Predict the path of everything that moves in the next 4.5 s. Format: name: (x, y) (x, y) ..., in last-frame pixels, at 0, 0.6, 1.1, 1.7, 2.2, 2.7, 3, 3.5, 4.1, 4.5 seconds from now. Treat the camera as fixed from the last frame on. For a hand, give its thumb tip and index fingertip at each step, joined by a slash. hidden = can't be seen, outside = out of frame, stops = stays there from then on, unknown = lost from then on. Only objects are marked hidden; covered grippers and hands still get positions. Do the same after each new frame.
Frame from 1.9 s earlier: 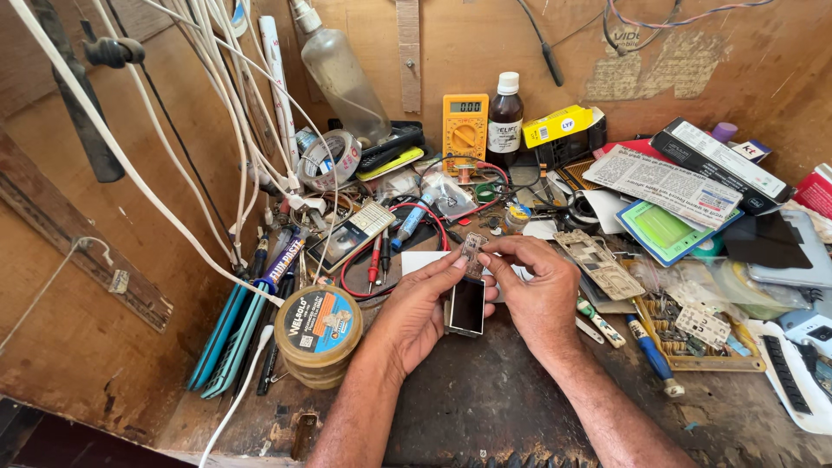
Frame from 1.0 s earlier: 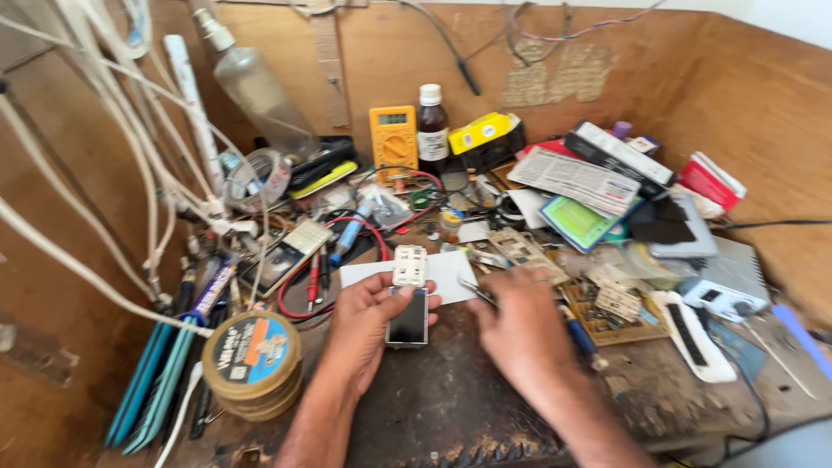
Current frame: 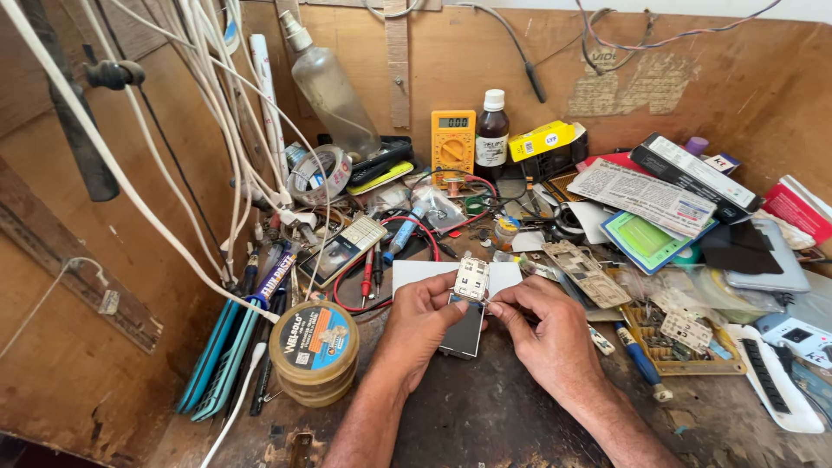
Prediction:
curved metal tweezers: hidden hidden hidden (505, 292) (538, 275) (535, 281) (532, 290) (528, 304) (548, 321) (548, 321)
right hand: (494, 309)/(496, 302) (491, 307)/(494, 301) (484, 308)/(489, 300) (509, 294)/(510, 291) (517, 276)/(513, 283) (513, 278)/(516, 266) (522, 297)/(521, 276) (539, 303)/(543, 298) (670, 310)/(671, 305) (662, 306)/(665, 303)

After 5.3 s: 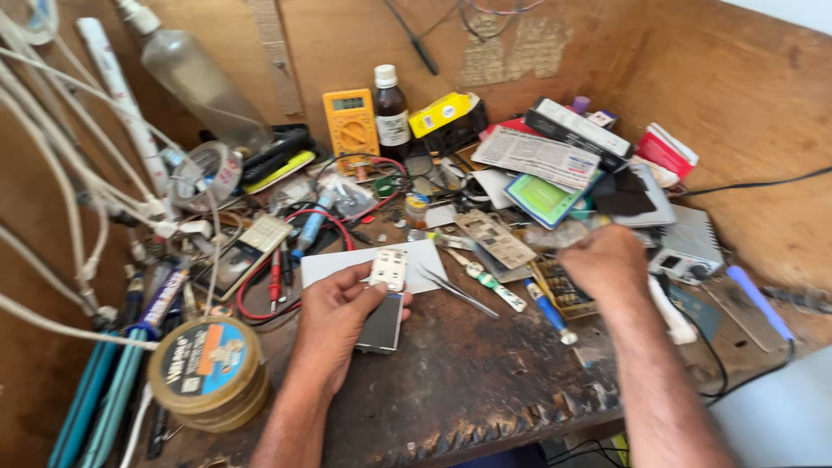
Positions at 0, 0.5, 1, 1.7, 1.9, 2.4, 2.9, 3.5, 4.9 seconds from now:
right hand: (561, 259)/(577, 259) (526, 249)/(518, 233) (416, 269)/(408, 261) (414, 269)/(409, 259) (414, 270)/(410, 262) stops

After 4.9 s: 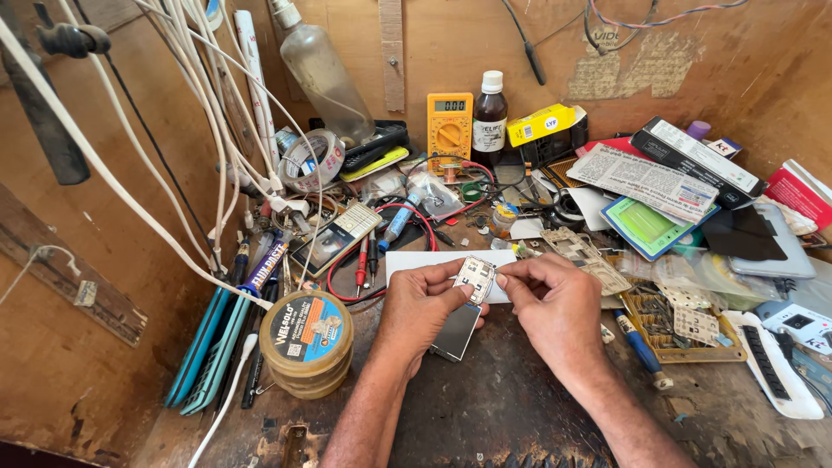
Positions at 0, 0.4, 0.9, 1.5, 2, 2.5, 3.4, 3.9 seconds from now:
right hand: (506, 281)/(504, 272) (502, 286)/(499, 276) (522, 284)/(523, 277) (499, 275)/(495, 267) (498, 273)/(494, 268) (484, 268)/(491, 269) (479, 268)/(490, 262) (476, 273)/(479, 276)

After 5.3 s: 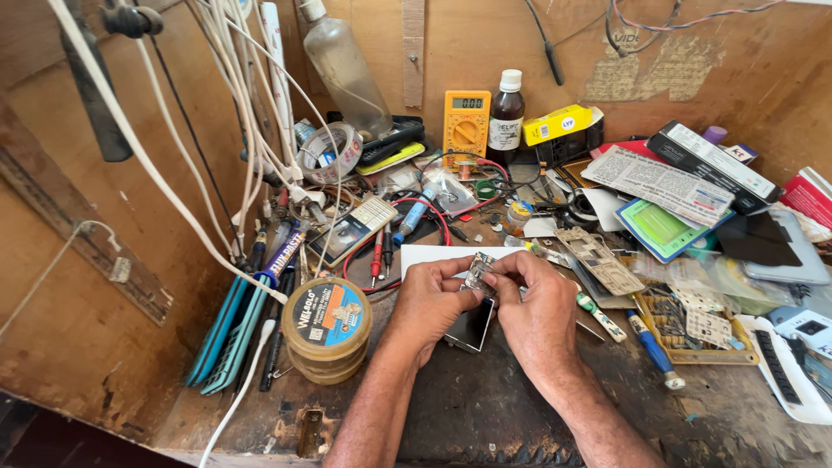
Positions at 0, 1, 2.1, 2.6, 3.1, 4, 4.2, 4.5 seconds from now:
phone circuit board with screen and keypad sheet: (472, 303) (475, 301) (474, 299) (472, 301) (473, 300) (481, 272) (484, 270) (490, 270)
left hand: (481, 297)/(487, 262) (482, 303)/(487, 260) (482, 303)/(489, 260) (483, 305)/(488, 261) (468, 277)/(483, 265) (481, 270)/(477, 236) (482, 270)/(481, 237) (483, 265)/(485, 235)
right hand: (495, 273)/(497, 272) (498, 280)/(499, 266) (491, 307)/(487, 297) (489, 315)/(484, 303) (491, 315)/(480, 304) (484, 286)/(487, 278) (487, 289)/(489, 272) (494, 293)/(493, 285)

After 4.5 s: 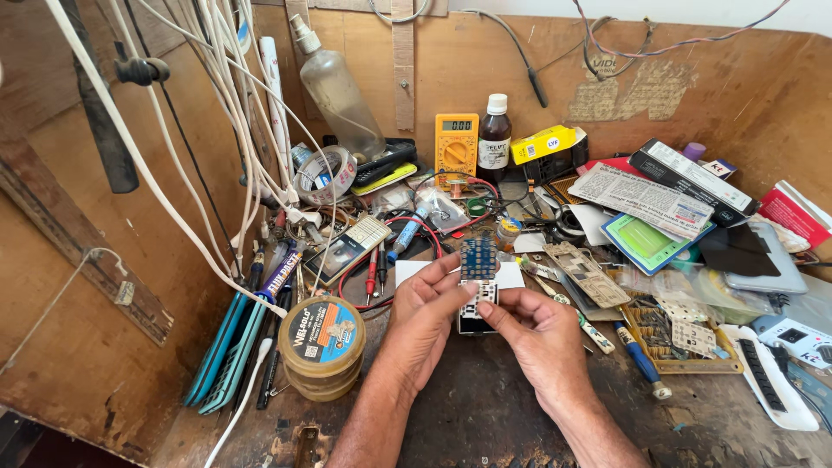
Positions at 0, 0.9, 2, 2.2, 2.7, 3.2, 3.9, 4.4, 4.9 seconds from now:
phone circuit board with screen and keypad sheet: (478, 286) (469, 324) (484, 328) (488, 327) (485, 321) (482, 320) (485, 321) (483, 326) (482, 329)
small orange jar with yellow and blue lid: (507, 234) (507, 234) (507, 234) (507, 234) (507, 234) (507, 220) (466, 229) stops
left hand: (471, 281)/(473, 252) (469, 278)/(485, 289) (492, 302)/(491, 293) (495, 308)/(491, 293) (492, 302)/(486, 285) (488, 300)/(482, 285) stops
right hand: (483, 308)/(482, 300) (502, 315)/(489, 301) (508, 298)/(507, 281) (511, 296)/(510, 282) (535, 259)/(535, 248) (497, 219)/(502, 194) (497, 206)/(496, 202) (487, 216)/(495, 217) (494, 221)/(507, 221)

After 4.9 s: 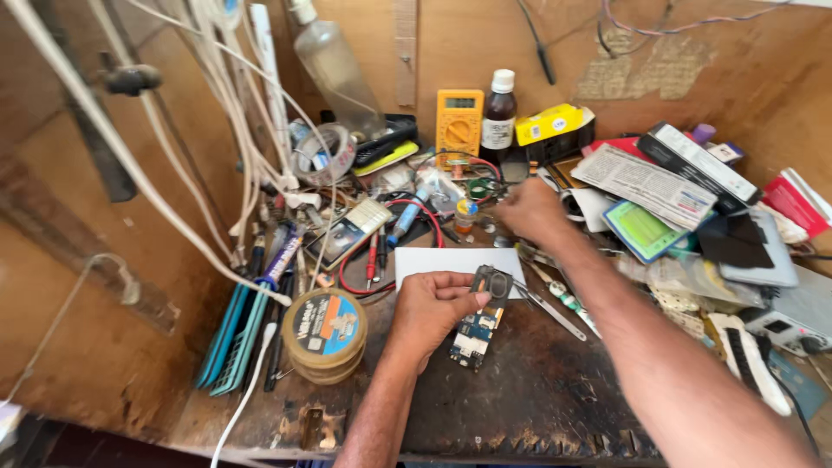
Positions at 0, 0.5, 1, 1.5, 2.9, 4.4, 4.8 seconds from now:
phone circuit board with screen and keypad sheet: (480, 317) (483, 316) (496, 327) (494, 331) (488, 353) (484, 323) (486, 320)
curved metal tweezers: (550, 311) (550, 311) hidden hidden (527, 300) hidden hidden
left hand: (486, 297)/(480, 281) (484, 299)/(481, 288) (499, 310)/(497, 299) (498, 310)/(501, 305) (503, 339)/(500, 317) (493, 300)/(489, 287) (481, 291)/(488, 286)
right hand: (495, 208)/(508, 208) (532, 266)/(533, 266) (515, 308)/(510, 299) (518, 311)/(507, 303) (550, 306)/(521, 285) (516, 299)/(508, 289) (520, 295)/(510, 285)

